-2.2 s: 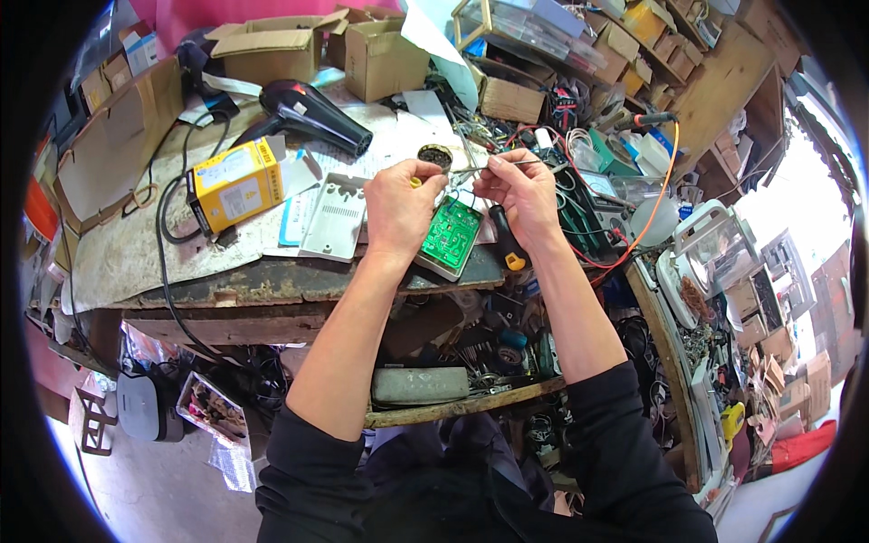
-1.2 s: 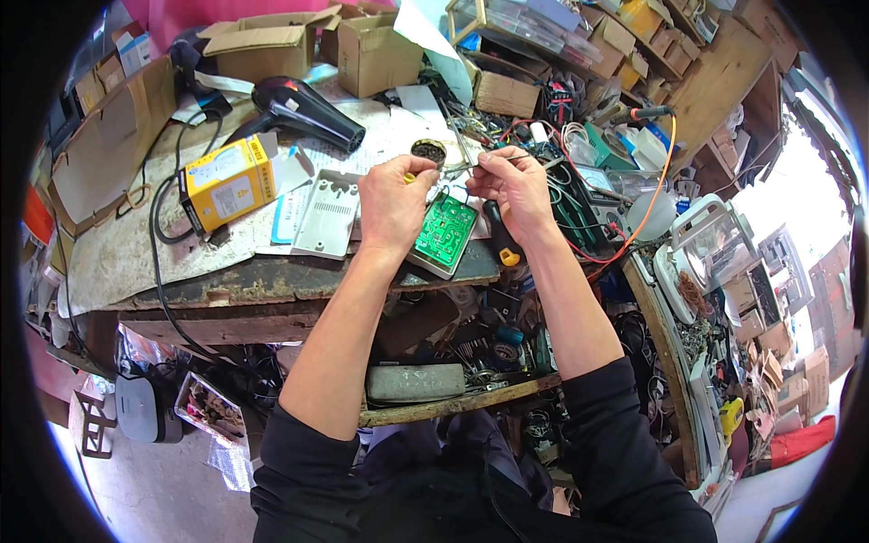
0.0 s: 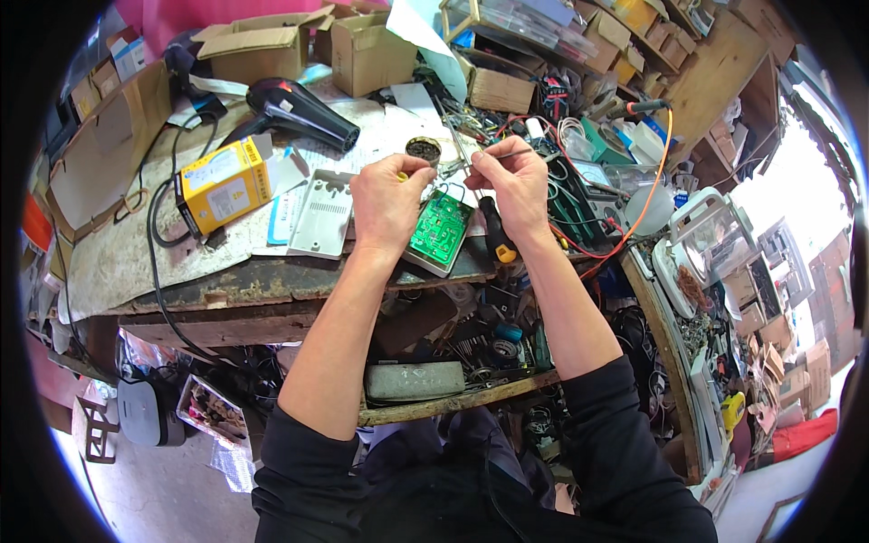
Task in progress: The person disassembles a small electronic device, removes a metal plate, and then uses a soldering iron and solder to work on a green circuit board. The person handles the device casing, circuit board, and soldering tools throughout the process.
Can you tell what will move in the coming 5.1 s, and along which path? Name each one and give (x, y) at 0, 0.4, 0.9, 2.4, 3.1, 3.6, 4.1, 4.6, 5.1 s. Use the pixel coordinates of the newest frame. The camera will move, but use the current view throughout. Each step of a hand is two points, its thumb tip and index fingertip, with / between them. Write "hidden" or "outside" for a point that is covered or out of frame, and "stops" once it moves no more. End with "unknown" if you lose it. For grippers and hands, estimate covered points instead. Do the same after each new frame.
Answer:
metal tweezers: (486, 160) (485, 160) (481, 159) (484, 160) (482, 158) (483, 161) (485, 159) (448, 173) (448, 173)
left hand: (431, 171)/(424, 168) (429, 171)/(424, 167) (428, 171)/(423, 167) (427, 173)/(425, 168) (427, 173)/(423, 166) (428, 174)/(424, 168) (426, 174)/(423, 167) (424, 170)/(421, 163) (411, 171)/(407, 166)
right hand: (475, 151)/(484, 156) (474, 153)/(481, 156) (473, 153)/(479, 154) (482, 151)/(484, 152) (476, 157)/(478, 151) (478, 162)/(479, 152) (478, 163)/(482, 152) (506, 154)/(508, 147) (508, 147)/(518, 146)

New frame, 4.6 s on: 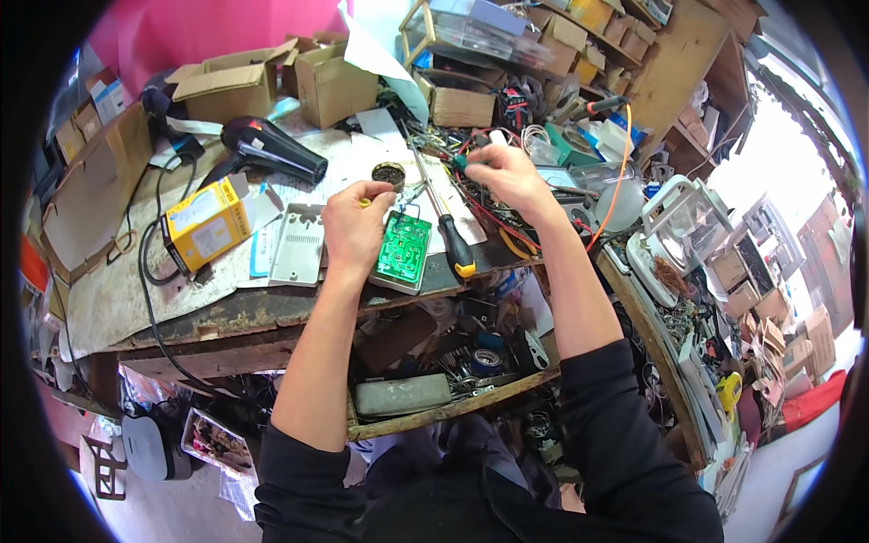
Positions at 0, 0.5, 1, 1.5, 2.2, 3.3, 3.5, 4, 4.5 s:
soldering iron with grey and orange handle: (597, 106) (597, 106) (596, 103) (646, 93) (662, 214) (644, 321) (633, 317) (622, 340) (590, 373)
small yellow utility knife: (367, 202) (353, 207) (364, 209) (365, 208) (365, 205) (347, 200) (348, 197) (351, 191) (353, 185)
left hand: (392, 194)/(389, 187) (380, 196)/(377, 192) (388, 197)/(384, 193) (392, 199)/(387, 194) (387, 200)/(385, 195) (362, 192)/(364, 173) (339, 168)/(345, 149) (343, 168)/(358, 154) (500, 376)/(497, 374)
right hand: (470, 170)/(472, 162) (473, 162)/(483, 160) (592, 90)/(589, 99) (662, 89)/(651, 96) (688, 214)/(666, 205) (647, 343)/(648, 313) (639, 340)/(638, 312) (618, 362)/(625, 339) (539, 392)/(550, 371)

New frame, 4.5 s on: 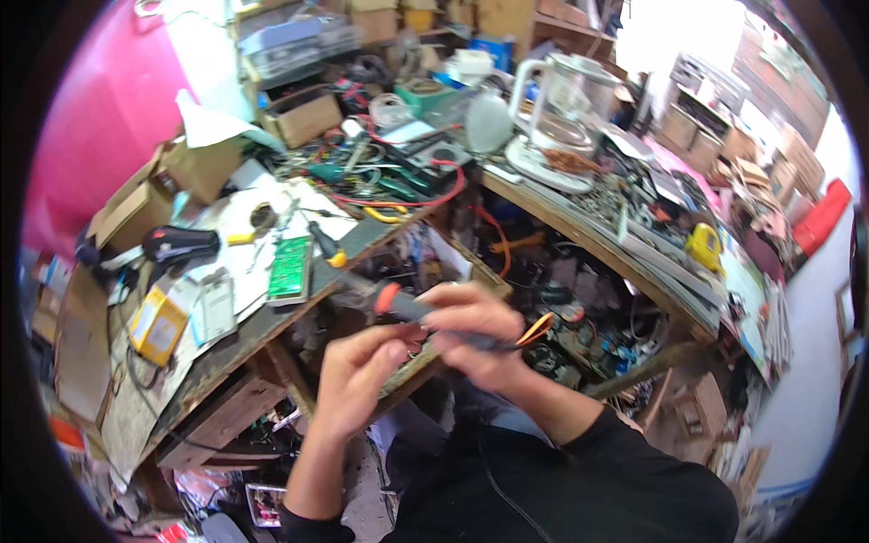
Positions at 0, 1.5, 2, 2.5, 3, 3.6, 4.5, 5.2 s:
soldering iron with grey and orange handle: (410, 308) (457, 292) (456, 292) (443, 291) (321, 349) (297, 348) (329, 315) (459, 284)
blue spool of solder wire: hidden hidden hidden (579, 248) (430, 299) (361, 349) hidden (381, 333)
left hand: (395, 337)/(404, 336) (481, 319)/(463, 325) (482, 313)/(463, 322) (472, 305)/(458, 313) (361, 350)/(357, 319) (331, 355)/(337, 354) (374, 340)/(364, 325) (353, 328)/(344, 307)
right hand: (444, 339)/(433, 316) (496, 262)/(486, 238) (505, 242)/(514, 221) (566, 254)/(587, 234) (429, 318)/(436, 269) (364, 370)/(336, 337) (368, 350)/(342, 327) (500, 275)/(480, 275)

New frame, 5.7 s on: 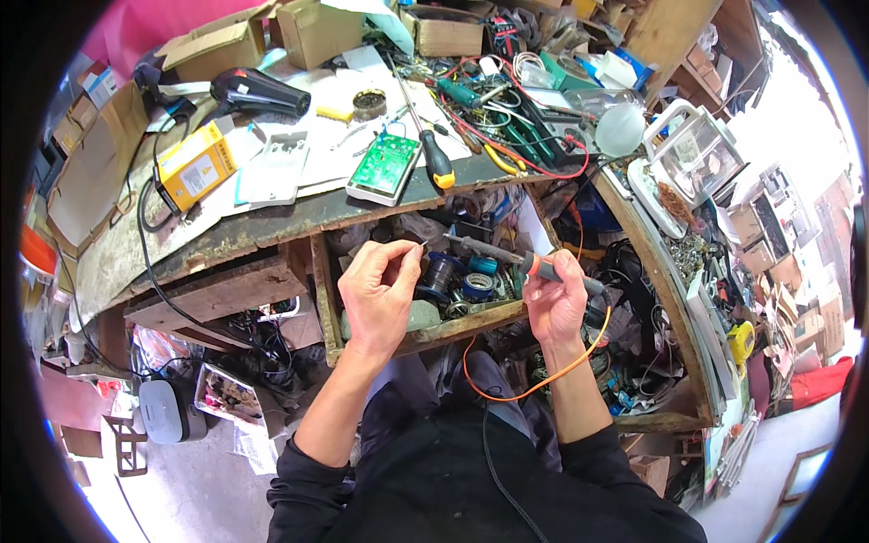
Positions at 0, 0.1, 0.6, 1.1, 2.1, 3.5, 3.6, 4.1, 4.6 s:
soldering iron with grey and orange handle: (540, 269) (536, 267) (532, 273) (515, 326) (502, 342) (405, 301) (411, 305) stops
large metal scissors: (492, 107) (492, 107) (492, 107) (492, 107) (492, 107) (486, 106) (484, 103) (508, 61) (587, 48)
left hand: (414, 254)/(411, 249) (413, 256)/(409, 250) (416, 263)/(412, 254) (408, 265)/(404, 258) (417, 272)/(415, 263) (409, 301)/(411, 310) (415, 303)/(416, 311) (422, 307)/(421, 314) (420, 303)/(426, 312)
right hand: (562, 255)/(551, 265) (558, 253)/(548, 263) (545, 267)/(537, 264) (512, 340)/(511, 332) (503, 360)/(495, 351) (493, 110)/(489, 104) (495, 110)/(489, 102) (532, 57)/(530, 54) (591, 57)/(601, 55)

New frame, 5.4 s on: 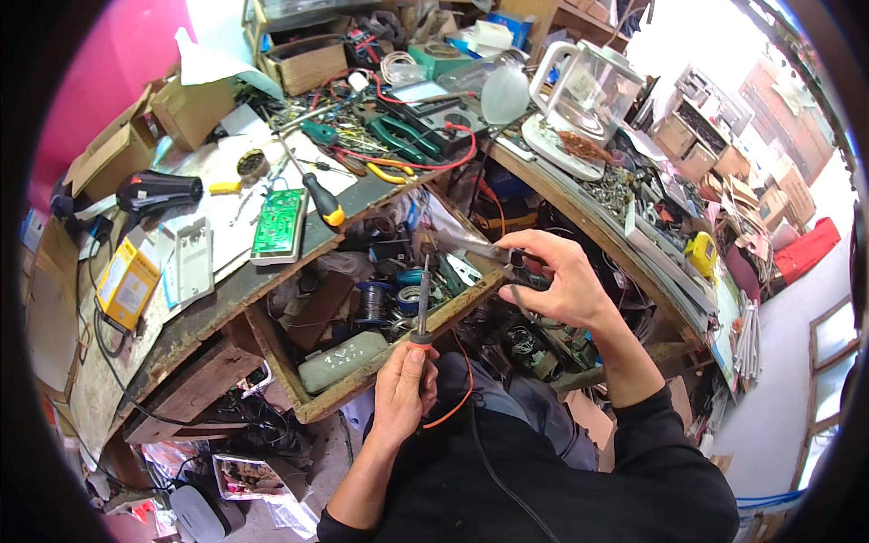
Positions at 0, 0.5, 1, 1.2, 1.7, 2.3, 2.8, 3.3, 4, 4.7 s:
large metal scissors: (500, 258) (523, 251) (519, 261) (499, 279) (512, 270) (509, 281) (512, 285) (520, 265) (521, 290) (470, 199)
left hand: (417, 348)/(434, 358) (430, 355)/(447, 367) (421, 358)/(443, 371) (424, 359)/(443, 370) (437, 361)/(437, 365) (439, 359)/(425, 363) (436, 356)/(425, 351) (438, 360)/(427, 358) (437, 361)/(425, 362) (431, 365)/(426, 359)
right hand: (504, 289)/(503, 244) (519, 279)/(518, 246) (518, 290)/(518, 253) (515, 299)/(514, 260) (525, 296)/(525, 259) (523, 300)/(522, 263) (523, 311)/(521, 274) (529, 299)/(530, 263) (542, 311)/(540, 278) (477, 219)/(478, 184)

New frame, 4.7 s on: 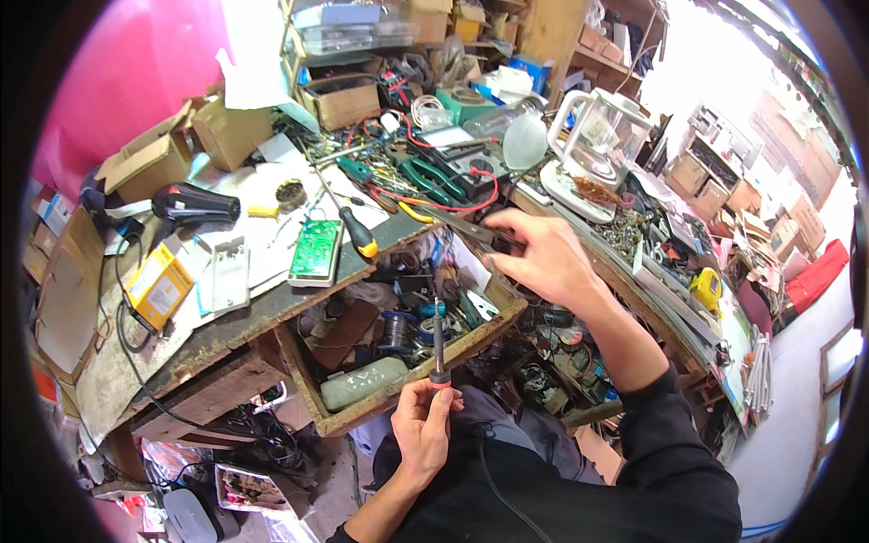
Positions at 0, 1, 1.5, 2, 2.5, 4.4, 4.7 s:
soldering iron with grey and orange handle: (440, 390) (450, 365) (482, 327) (476, 321) (471, 325) (474, 287) (446, 230)
large metal scissors: (489, 239) (385, 172) stops
left hand: (447, 390)/(443, 385) (445, 372)/(453, 353) (320, 338)/(297, 323) (356, 324)/(356, 316) (372, 336)/(368, 323) (323, 313)/(319, 311) (278, 261)/(276, 253)
right hand: (495, 258)/(497, 226) (450, 388)/(432, 379) (517, 336)/(487, 320) (491, 319)/(481, 309) (486, 323)/(476, 315) (474, 296)/(479, 273) (444, 240)/(451, 217)

